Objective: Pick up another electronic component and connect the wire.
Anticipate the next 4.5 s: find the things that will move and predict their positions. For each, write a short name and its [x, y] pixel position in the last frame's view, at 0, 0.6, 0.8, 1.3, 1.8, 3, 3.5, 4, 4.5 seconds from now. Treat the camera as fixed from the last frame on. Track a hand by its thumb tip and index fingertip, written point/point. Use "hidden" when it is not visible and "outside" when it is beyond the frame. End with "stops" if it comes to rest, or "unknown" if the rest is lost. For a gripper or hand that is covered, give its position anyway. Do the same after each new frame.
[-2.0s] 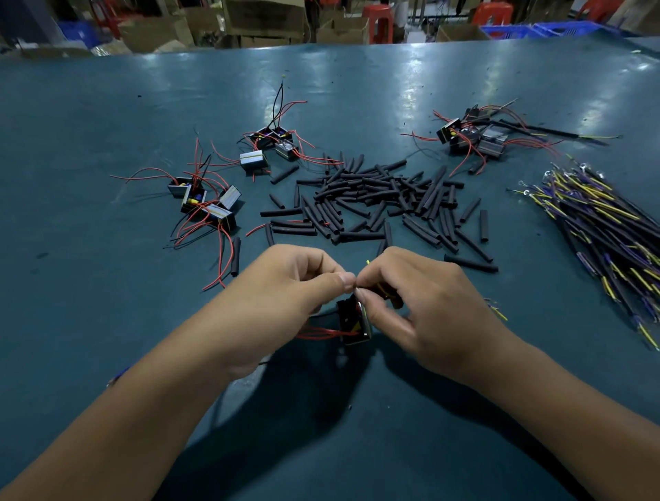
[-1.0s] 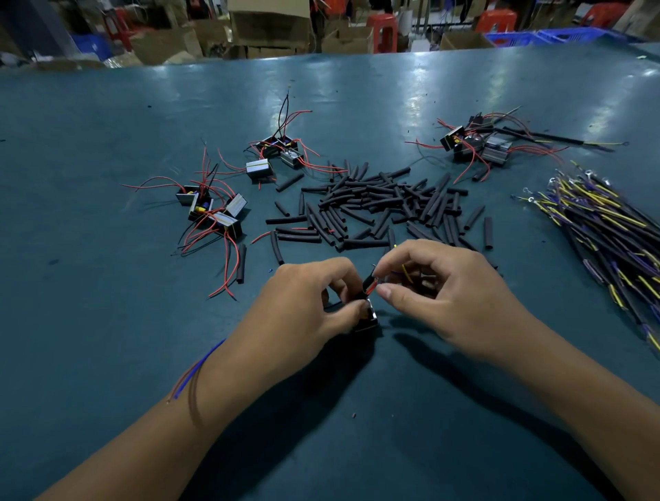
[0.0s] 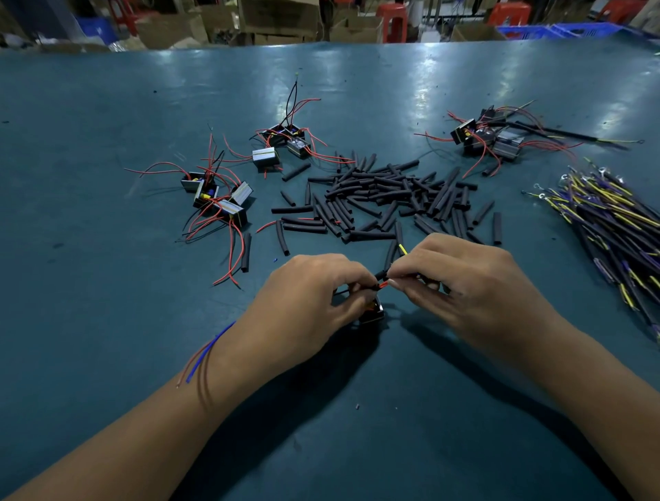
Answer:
black sleeved cable with yellow and purple wires: [429, 281] [431, 285] [431, 286] [441, 280] [445, 284] [453, 272] [440, 274] stops
left hand: [370, 293]/[377, 288] [377, 292]/[378, 291] [378, 293]/[378, 291] [383, 297]/[383, 287] [388, 291]/[387, 284] [371, 264]/[380, 255] [378, 281]/[385, 270] [384, 275]/[385, 271] [377, 282]/[384, 274]
right hand: [397, 274]/[395, 273] [398, 281]/[395, 277] [397, 279]/[396, 281] [410, 283]/[399, 276] [409, 283]/[402, 284] [409, 272]/[406, 263] [399, 273]/[394, 269] [396, 274]/[397, 275] [399, 269]/[407, 278]

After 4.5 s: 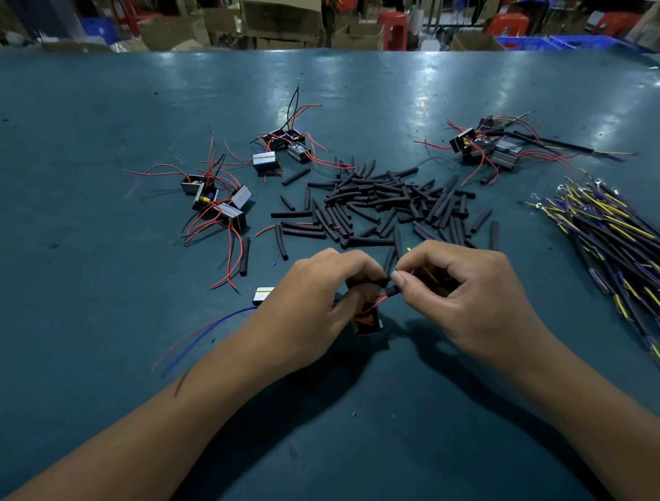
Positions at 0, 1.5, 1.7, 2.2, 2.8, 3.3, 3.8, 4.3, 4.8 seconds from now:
black sleeved cable with yellow and purple wires: [437, 279] [440, 287] [442, 286] [441, 288] [440, 288] [467, 335] [453, 329] [484, 343] [439, 286]
black heat-shrink tube: [378, 282] [381, 281] [383, 277] [380, 282] [378, 290] [376, 294] [379, 298] [376, 288] [382, 289]
left hand: [373, 289]/[379, 281] [378, 286]/[384, 278] [379, 284]/[378, 276] [375, 287]/[378, 280] [378, 297]/[379, 284] [382, 300]/[385, 290] [379, 303]/[385, 291] [381, 291]/[387, 281] [383, 293]/[387, 280]
right hand: [395, 277]/[402, 286] [401, 274]/[398, 278] [403, 275]/[398, 275] [401, 279]/[396, 282] [388, 280]/[396, 296] [395, 300]/[392, 304] [397, 297]/[393, 307] [398, 281]/[399, 291] [397, 285]/[404, 291]

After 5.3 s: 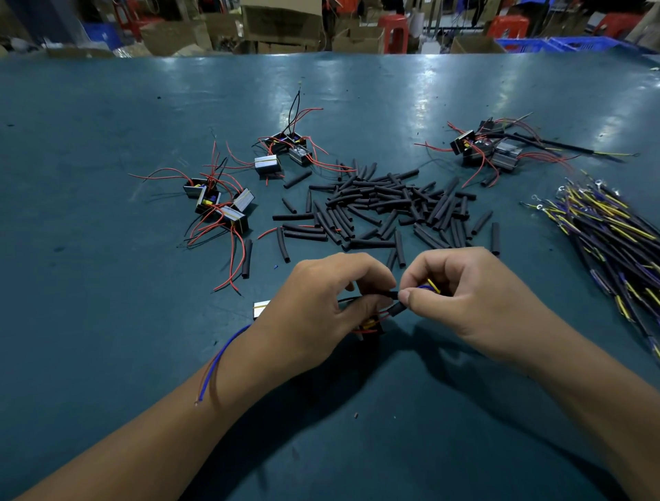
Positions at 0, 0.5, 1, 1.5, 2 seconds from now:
black and silver electronic component with wire leads: [368, 325] [367, 324] [361, 305] [359, 311] [272, 313]
black heat-shrink tube: [383, 294] [388, 290] [388, 290] [388, 290] [398, 286]
left hand: [382, 298]/[385, 283] [391, 288]/[391, 281] [395, 304]/[395, 282] [392, 298]/[396, 277] [396, 286]/[394, 279]
right hand: [397, 294]/[406, 303] [408, 289]/[404, 282] [411, 279]/[405, 279] [407, 280]/[399, 220] [406, 279]/[391, 225]

